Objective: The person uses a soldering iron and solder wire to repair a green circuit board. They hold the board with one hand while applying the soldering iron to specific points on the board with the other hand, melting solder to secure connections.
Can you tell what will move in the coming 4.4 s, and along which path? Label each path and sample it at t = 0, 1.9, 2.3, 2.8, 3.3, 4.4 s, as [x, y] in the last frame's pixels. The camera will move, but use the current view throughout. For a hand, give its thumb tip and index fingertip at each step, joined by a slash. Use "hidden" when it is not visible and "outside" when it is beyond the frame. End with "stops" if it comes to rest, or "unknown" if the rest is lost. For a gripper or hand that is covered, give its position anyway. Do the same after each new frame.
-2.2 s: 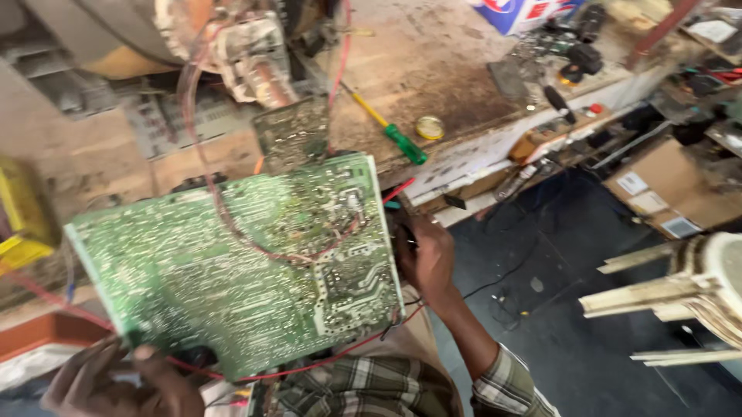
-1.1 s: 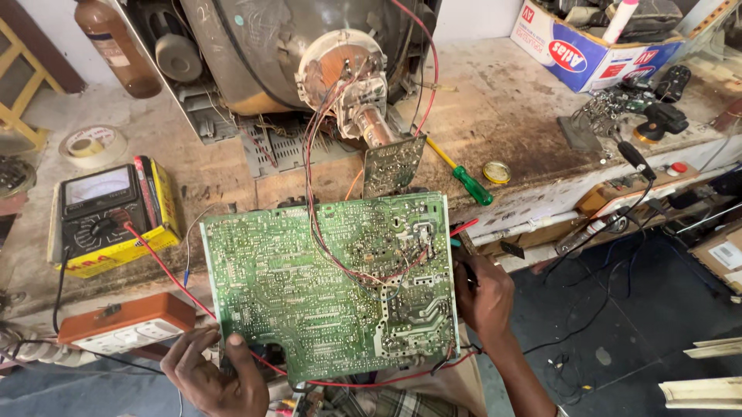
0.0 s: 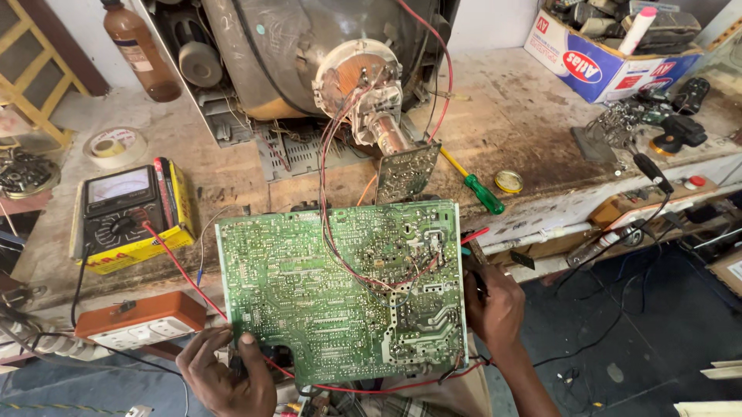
large green circuit board: [344, 292] [333, 285] [342, 283] [329, 285] [338, 297] [342, 297]
left hand: [244, 333]/[219, 332] [246, 334]/[233, 334] [257, 335]/[243, 339] [246, 345]/[233, 344] stops
right hand: [470, 273]/[467, 260] [473, 276]/[476, 269] [473, 275]/[471, 264] [559, 255]/[559, 254] [622, 234]/[626, 232] unknown

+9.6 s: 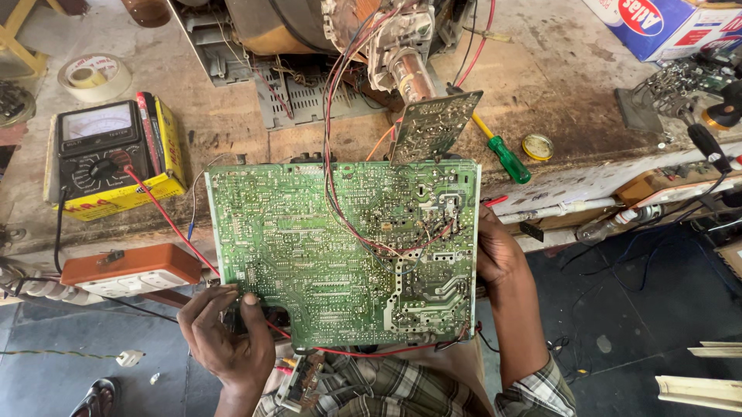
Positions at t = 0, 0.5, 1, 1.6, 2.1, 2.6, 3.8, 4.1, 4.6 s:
large green circuit board: [347, 254] [347, 255] [299, 258] [342, 253] [347, 246] [342, 254] stops
black-handled soldering iron: [693, 130] [693, 130] [693, 130] [737, 135] [656, 258] [577, 253] stops
left hand: [247, 294]/[229, 295] [247, 294]/[230, 296] [245, 294]/[224, 297] [250, 287]/[231, 289] [286, 287]/[264, 285] [433, 259]/[427, 245] stops
right hand: [463, 217]/[458, 206] [461, 219]/[456, 209] [583, 171]/[578, 164] [741, 145]/outside [708, 276]/[696, 264] [623, 272]/[618, 261] [612, 274]/[611, 260] stops

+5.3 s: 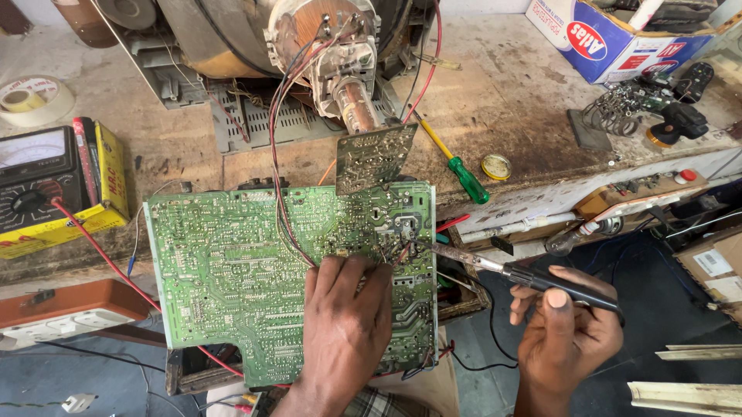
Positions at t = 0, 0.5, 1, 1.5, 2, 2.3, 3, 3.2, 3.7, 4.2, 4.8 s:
large green circuit board: [294, 283] [294, 283] [294, 283] [296, 283] [295, 283] [295, 283] [297, 282] [296, 282] [297, 293] [287, 299] [283, 300]
black-handled soldering iron: [516, 272] [515, 273] [515, 274] [517, 275] [520, 273] [520, 274] [522, 277] [517, 271] [502, 264] [493, 268] [485, 267]
left hand: [385, 290]/[387, 266] [388, 292]/[389, 268] [384, 288]/[384, 270] [382, 285]/[379, 272] [382, 285]/[379, 272] [381, 285]/[378, 272] [377, 288]/[373, 273] [373, 291]/[369, 275] [364, 293]/[360, 286] stops
right hand: [556, 290]/[555, 275] [556, 292]/[557, 277] [557, 292]/[556, 277] [558, 292]/[556, 279] [562, 289]/[559, 275] [564, 290]/[560, 277] [571, 290]/[563, 278] [573, 286]/[564, 273] [551, 279]/[547, 264] [541, 283]/[539, 265] [531, 286]/[533, 263]

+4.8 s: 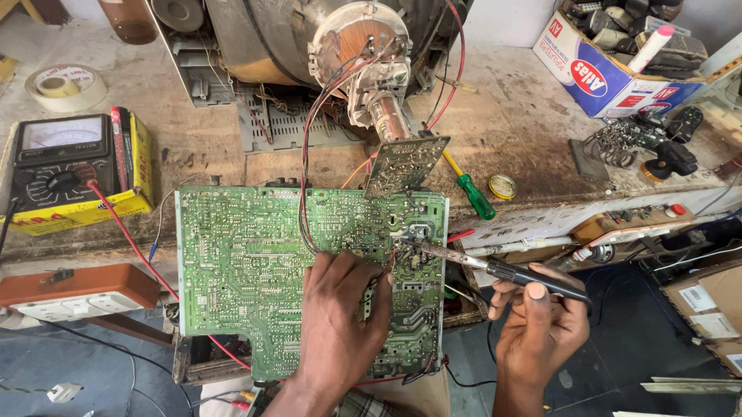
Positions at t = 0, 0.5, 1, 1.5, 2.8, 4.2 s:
black-handled soldering iron: [495, 268] [500, 268] [499, 267] [509, 270] [526, 273] [515, 274]
right hand: [537, 285]/[539, 266] [540, 286]/[543, 268] [540, 285]/[540, 267] [552, 288]/[550, 273] [573, 284]/[564, 279] [562, 282]/[556, 280]

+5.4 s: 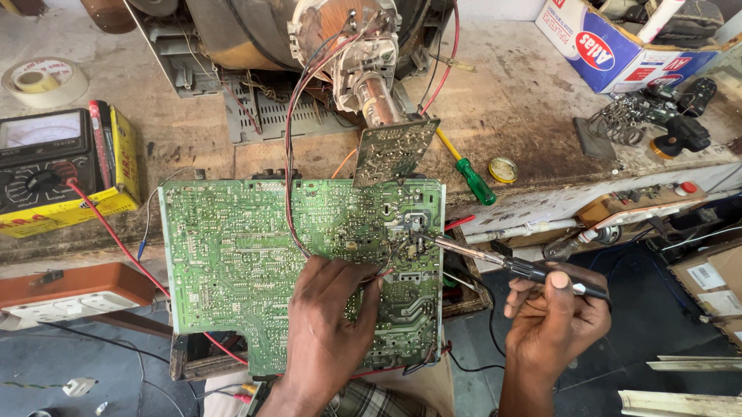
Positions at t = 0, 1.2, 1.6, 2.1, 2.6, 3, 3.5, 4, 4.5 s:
black-handled soldering iron: [511, 264] [513, 273] [514, 274] [517, 276] [516, 275] [513, 277] [513, 277] [508, 276] [504, 279]
right hand: [559, 274]/[548, 274] [556, 284]/[549, 279] [558, 288]/[552, 281] [559, 289]/[554, 282] [559, 289]/[553, 282] [557, 290]/[552, 283] [558, 289]/[552, 283] [554, 289]/[549, 282] [544, 293]/[544, 282]

